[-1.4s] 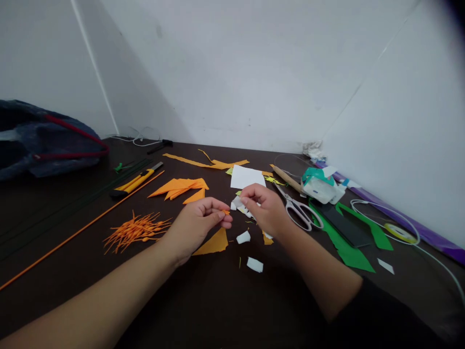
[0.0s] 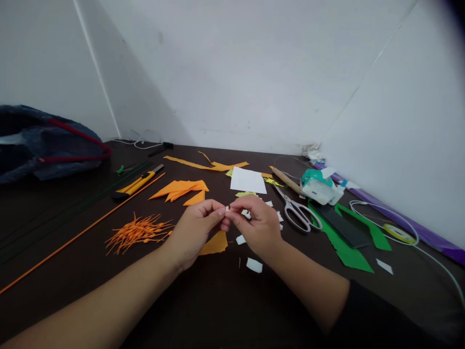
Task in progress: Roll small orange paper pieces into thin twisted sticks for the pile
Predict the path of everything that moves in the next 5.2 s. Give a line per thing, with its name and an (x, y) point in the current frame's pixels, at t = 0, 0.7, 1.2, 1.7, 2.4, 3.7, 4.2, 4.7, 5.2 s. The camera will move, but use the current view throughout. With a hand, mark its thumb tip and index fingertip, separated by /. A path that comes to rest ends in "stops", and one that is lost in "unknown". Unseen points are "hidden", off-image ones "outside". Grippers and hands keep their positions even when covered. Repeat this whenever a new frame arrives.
orange paper triangle: (217, 244) (217, 244) (217, 244) (217, 244) (221, 243) (217, 215) (228, 224) stops
left hand: (227, 209)/(227, 218) (227, 214)/(226, 222) (228, 215)/(235, 217) (216, 217)/(207, 226) (221, 236)/(217, 240) (219, 205)/(218, 208) (227, 213)/(230, 218) stops
right hand: (231, 214)/(230, 212) (228, 216)/(222, 211) (233, 213)/(225, 208) (237, 202)/(245, 215) (234, 207)/(237, 215) (226, 219)/(224, 218) (227, 215)/(227, 214) (227, 216)/(225, 209) (229, 218)/(228, 220)

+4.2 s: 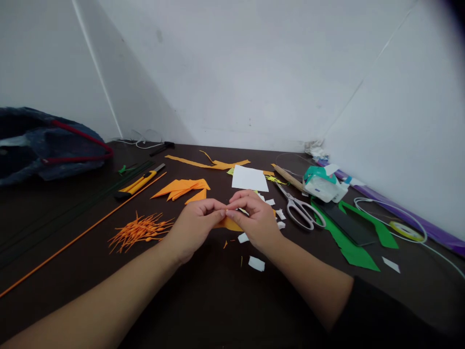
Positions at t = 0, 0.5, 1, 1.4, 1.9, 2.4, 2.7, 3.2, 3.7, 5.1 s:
orange paper triangle: (229, 223) (228, 223) (227, 225) (226, 222) (229, 220) (226, 221) (225, 213) (226, 219) (225, 218) (221, 214)
left hand: (228, 212)/(231, 216) (227, 212)/(230, 217) (229, 212)/(229, 219) (228, 211)/(229, 216) (229, 213)/(230, 215) (228, 214)/(228, 219) (227, 215)/(225, 220) (225, 217)/(224, 221) (226, 222)/(229, 217) (227, 216)/(224, 222)

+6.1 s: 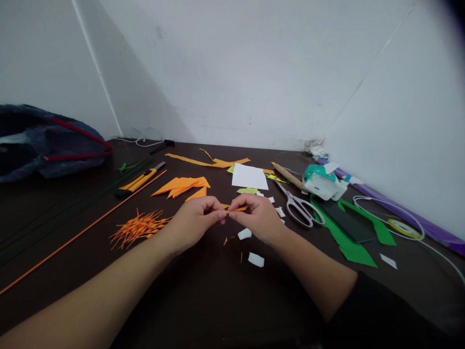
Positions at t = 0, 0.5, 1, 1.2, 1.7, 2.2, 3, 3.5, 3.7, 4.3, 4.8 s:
orange paper triangle: (230, 210) (226, 210) (225, 212) (225, 212) (224, 214) (225, 212) (219, 213) (219, 213) (219, 215) (221, 213) (223, 212)
right hand: (232, 214)/(232, 211) (232, 211)/(226, 213) (233, 215)/(225, 220) (232, 213)/(226, 215) stops

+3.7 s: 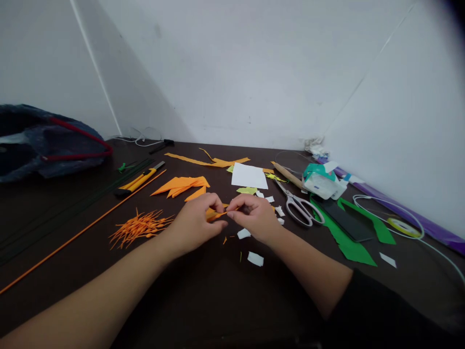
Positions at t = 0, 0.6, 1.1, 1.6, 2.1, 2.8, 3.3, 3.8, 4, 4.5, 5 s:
orange paper triangle: (218, 214) (220, 212) (222, 211) (219, 211) (229, 205) (232, 208) (235, 207) (234, 211) (232, 210) (227, 214) (229, 214)
left hand: (225, 219)/(222, 216) (223, 214)/(220, 218) (225, 210)/(223, 221) (224, 213)/(221, 217) (227, 208)/(221, 212) (231, 213)/(228, 229) (235, 213)/(236, 230) (236, 216)/(236, 233) (232, 216)/(231, 230) (232, 205)/(241, 210) (236, 212)/(240, 215)
right hand: (231, 214)/(228, 212) (231, 214)/(229, 213) (231, 214)/(227, 215) (231, 213)/(229, 211) (230, 219)/(225, 193) (235, 199)/(239, 205) (233, 204)/(234, 209) (234, 198)/(230, 201) (234, 200)/(230, 202) (235, 200)/(227, 203) (231, 205)/(226, 209)

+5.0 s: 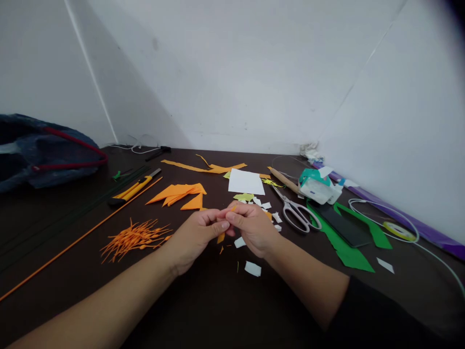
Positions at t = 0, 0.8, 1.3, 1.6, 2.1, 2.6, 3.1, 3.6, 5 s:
orange paper triangle: (225, 224) (221, 229) (220, 227) (221, 219) (224, 216) (220, 216) (224, 213) (224, 215) (231, 217)
left hand: (232, 221)/(236, 225) (225, 211)/(230, 225) (228, 221)/(221, 228) (227, 224)/(214, 227) (227, 220)/(222, 224) (219, 217)/(213, 224) (226, 217)/(217, 224) (231, 222)/(221, 228) (232, 224)/(229, 236)
right hand: (227, 215)/(222, 218) (228, 211)/(226, 213) (226, 213)/(225, 216) (224, 211)/(223, 214) (228, 207)/(235, 216) (226, 209)/(229, 215) (242, 196)/(231, 201) (226, 208)/(234, 218) (233, 204)/(229, 207)

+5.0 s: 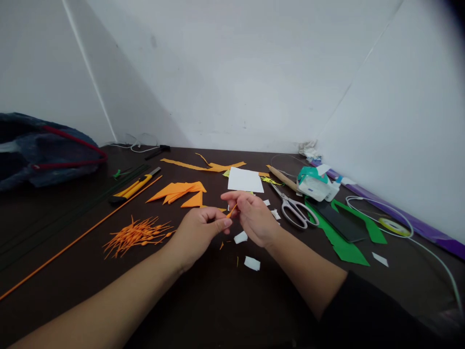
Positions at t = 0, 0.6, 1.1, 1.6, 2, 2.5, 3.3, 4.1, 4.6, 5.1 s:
orange paper triangle: (231, 213) (230, 214) (232, 215) (232, 217) (229, 218) (227, 213) (225, 224) (227, 228) (219, 213) (219, 211)
left hand: (232, 220)/(229, 232) (232, 220)/(232, 233) (232, 221)/(232, 234) (231, 223)/(228, 237) (228, 226)/(218, 233) (223, 221)/(219, 232) (229, 214)/(234, 230) (233, 221)/(232, 231) (227, 225)/(214, 228) (230, 221)/(217, 224)
right hand: (233, 201)/(229, 204) (231, 204)/(231, 205) (231, 204)/(240, 210) (231, 204)/(245, 212) (228, 206)/(240, 214) (227, 201)/(239, 213) (225, 207)/(235, 214) (228, 205)/(238, 214) (222, 208)/(234, 218) (228, 208)/(222, 208)

